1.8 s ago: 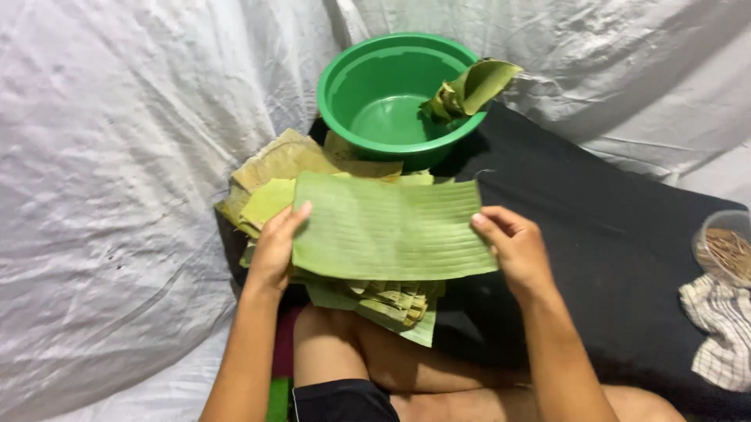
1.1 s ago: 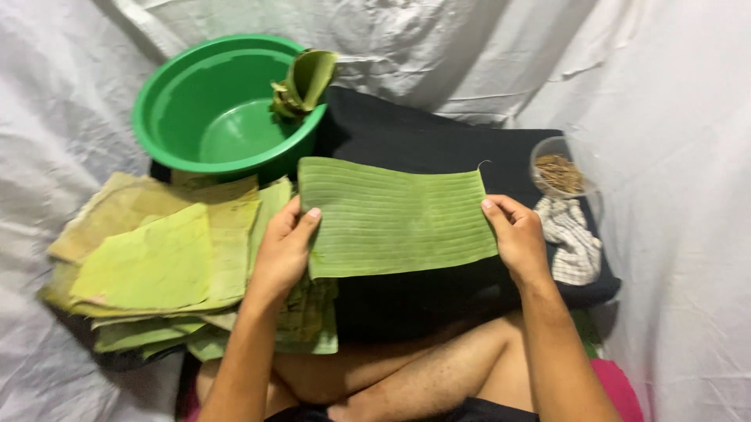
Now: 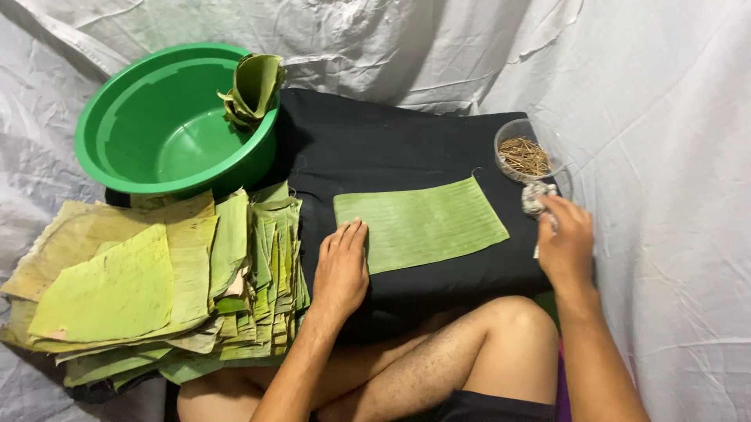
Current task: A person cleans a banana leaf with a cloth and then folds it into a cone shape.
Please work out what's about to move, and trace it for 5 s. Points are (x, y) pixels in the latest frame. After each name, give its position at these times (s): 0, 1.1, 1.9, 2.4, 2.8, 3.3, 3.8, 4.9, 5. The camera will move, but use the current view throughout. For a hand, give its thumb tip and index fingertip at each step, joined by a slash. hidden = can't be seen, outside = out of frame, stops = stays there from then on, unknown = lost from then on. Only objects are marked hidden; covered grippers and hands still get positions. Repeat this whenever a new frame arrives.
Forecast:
green banana leaf piece: (419, 224) (423, 221) (407, 230) (436, 222) (423, 223) (415, 229) (410, 229) (418, 225) (408, 227)
white checkered cloth: (539, 202) (345, 199) (454, 181) (349, 202) (360, 222) (462, 200) (449, 189) (408, 229) (424, 227)
left hand: (362, 254)/(366, 226) (349, 264)/(345, 228) (351, 265)/(345, 228) (354, 262)/(349, 229) (352, 260)/(348, 228) (353, 261)/(347, 227) (353, 260)/(348, 227) (346, 263)/(344, 224) (345, 264)/(342, 224)
right hand: (542, 219)/(537, 201) (364, 223)/(347, 206) (474, 202)/(455, 185) (386, 224)/(351, 206) (388, 239)/(363, 228) (487, 227)/(466, 207) (477, 217)/(454, 192) (435, 256)/(416, 234) (450, 254)/(431, 232)

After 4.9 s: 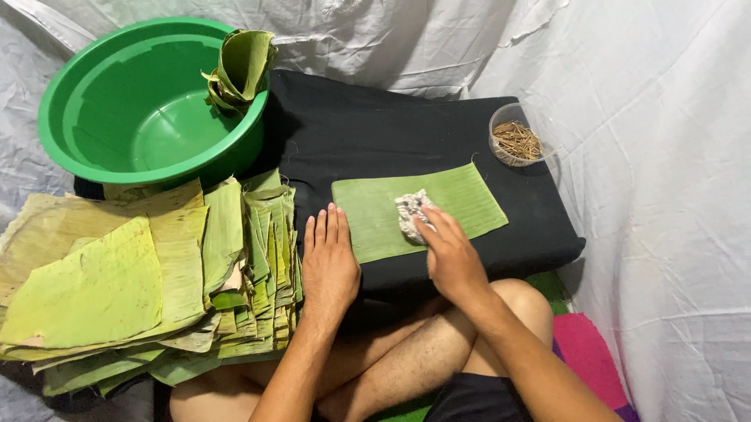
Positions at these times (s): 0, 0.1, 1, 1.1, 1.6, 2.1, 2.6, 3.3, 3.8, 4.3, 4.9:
green banana leaf piece: (417, 211) (407, 213) (417, 214) (417, 215) (413, 211) (416, 213) (416, 176) (418, 211) (415, 212) (408, 214) (427, 205)
white checkered cloth: (413, 215) (430, 212) (530, 189) (530, 191) (559, 215) (559, 215) (559, 215) (559, 215) (533, 197) (424, 166) (385, 182)
left hand: (344, 252)/(340, 212) (342, 252)/(338, 211) (343, 252)/(339, 212) (343, 252)/(339, 212) (348, 230)/(340, 206) (331, 196)/(329, 194) (328, 163)/(326, 156) (346, 259)/(345, 257) (338, 248)/(341, 217) (344, 249)/(342, 218) (343, 252)/(340, 217)
right hand: (434, 242)/(415, 221) (449, 240)/(430, 218) (529, 215)/(524, 193) (526, 216)/(525, 193) (483, 184)/(486, 177) (476, 184)/(476, 179) (506, 152)/(504, 143) (489, 222)/(488, 210) (523, 213)/(515, 192) (441, 184)/(419, 162) (401, 208)/(380, 185)

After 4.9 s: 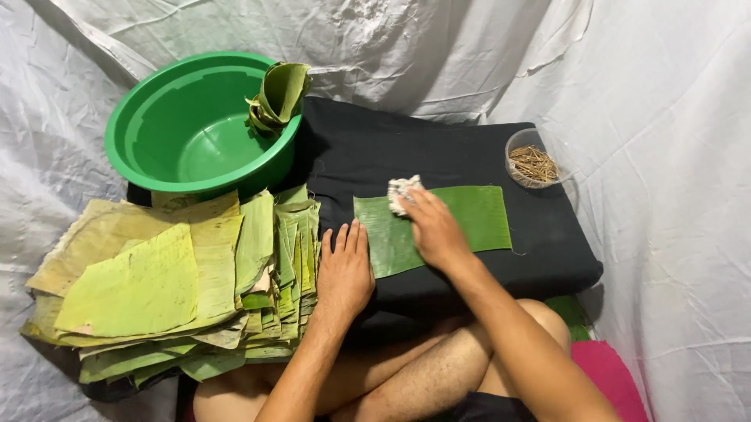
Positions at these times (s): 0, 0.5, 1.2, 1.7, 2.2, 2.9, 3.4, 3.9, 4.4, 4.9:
green banana leaf piece: (444, 220) (426, 227) (437, 223) (426, 228) (429, 227) (434, 223) (433, 221) (428, 226) (423, 226) (431, 225)
white checkered cloth: (404, 195) (488, 186) (368, 216) (446, 204) (498, 200) (368, 223) (395, 224) (488, 212) (470, 198) (371, 252)
right hand: (419, 222)/(400, 200) (495, 212)/(480, 189) (383, 245)/(364, 223) (462, 233)/(441, 211) (517, 226)/(493, 205) (395, 249)/(373, 226) (413, 255)/(399, 234) (498, 241)/(490, 219) (498, 222)/(482, 200) (392, 284)/(377, 262)

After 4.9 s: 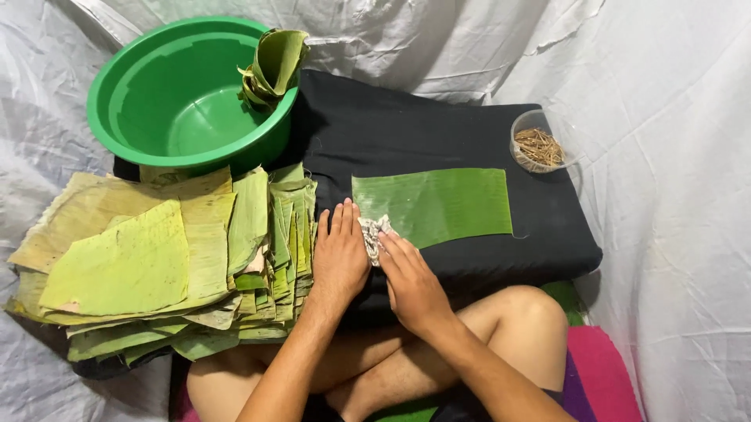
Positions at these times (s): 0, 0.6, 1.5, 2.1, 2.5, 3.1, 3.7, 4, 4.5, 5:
green banana leaf piece: (432, 207) (430, 209) (432, 207) (428, 209) (429, 205) (440, 173) (436, 179) (426, 215) (424, 217) (418, 214)
white checkered cloth: (374, 238) (466, 222) (570, 191) (565, 222) stops
left hand: (356, 244)/(353, 208) (355, 246)/(354, 208) (356, 246)/(353, 207) (357, 247)/(353, 209) (355, 249)/(353, 210) (418, 215)/(430, 162) (403, 195)/(411, 155) (400, 200)/(405, 183) (383, 197)/(396, 176) (389, 214)/(390, 190)
right hand: (390, 267)/(375, 245) (482, 253)/(462, 229) (552, 220)/(550, 196) (500, 198)/(506, 197) (499, 193)/(502, 196) (507, 163)/(505, 144) (476, 153)/(468, 105) (454, 177)/(446, 138) (449, 199)/(448, 181) (455, 176)/(450, 160)

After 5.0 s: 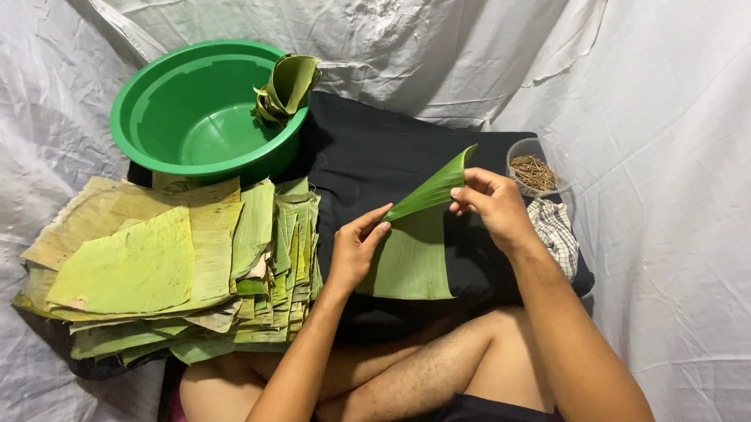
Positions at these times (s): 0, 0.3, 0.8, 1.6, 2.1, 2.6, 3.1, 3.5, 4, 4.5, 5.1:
green banana leaf piece: (418, 229) (415, 231) (414, 236) (414, 241) (411, 238) (412, 242) (417, 240) (414, 242) (414, 244) (425, 247) (424, 250)
left hand: (390, 228)/(392, 205) (377, 222)/(389, 216) (375, 221)/(388, 207) (379, 219)/(383, 203) (372, 219)/(376, 202) (392, 237)/(386, 212) (380, 233)/(390, 201) (382, 240)/(397, 210) (384, 223)/(393, 212) (392, 225)/(399, 210) (383, 221)/(390, 222)
right hand: (454, 193)/(450, 179) (441, 198)/(438, 182) (437, 208)/(429, 196) (452, 224)/(439, 210) (458, 223)/(445, 208) (413, 232)/(412, 229) (424, 235)/(424, 222) (433, 231)/(429, 224) (443, 231)/(439, 223) (465, 208)/(460, 205) (454, 245)/(451, 246)

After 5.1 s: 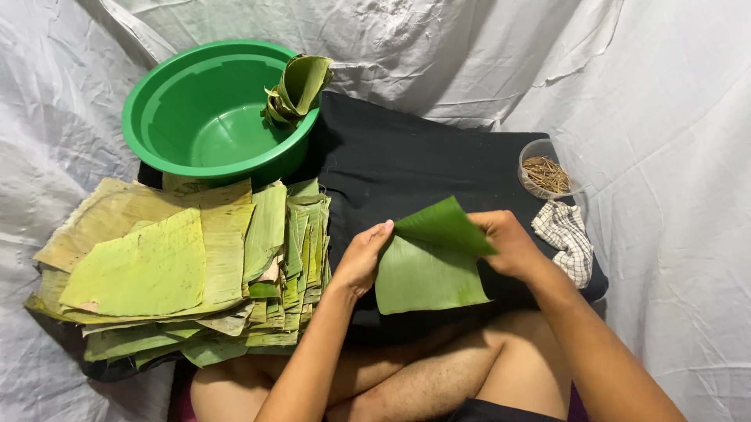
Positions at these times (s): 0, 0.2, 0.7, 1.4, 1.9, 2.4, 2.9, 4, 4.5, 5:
green banana leaf piece: (432, 253) (424, 259) (423, 256) (416, 255) (414, 257) (413, 235) (408, 247) (420, 221) (416, 236) (416, 205)
left hand: (390, 223)/(397, 225) (385, 225)/(394, 223) (377, 223)/(390, 219) (389, 226)/(385, 222) (383, 219)/(383, 227) (381, 223)/(392, 226) (387, 230)/(398, 235) (399, 229)/(417, 237) (384, 229)/(387, 226) (410, 248)/(409, 229)
right hand: (462, 249)/(459, 250) (455, 242)/(436, 234) (458, 244)/(437, 226) (443, 249)/(436, 236) (452, 255)/(431, 237) (423, 247)/(433, 220) (429, 239)/(425, 231) (424, 252)/(422, 245) (418, 250)/(415, 244) (426, 245)/(429, 236)

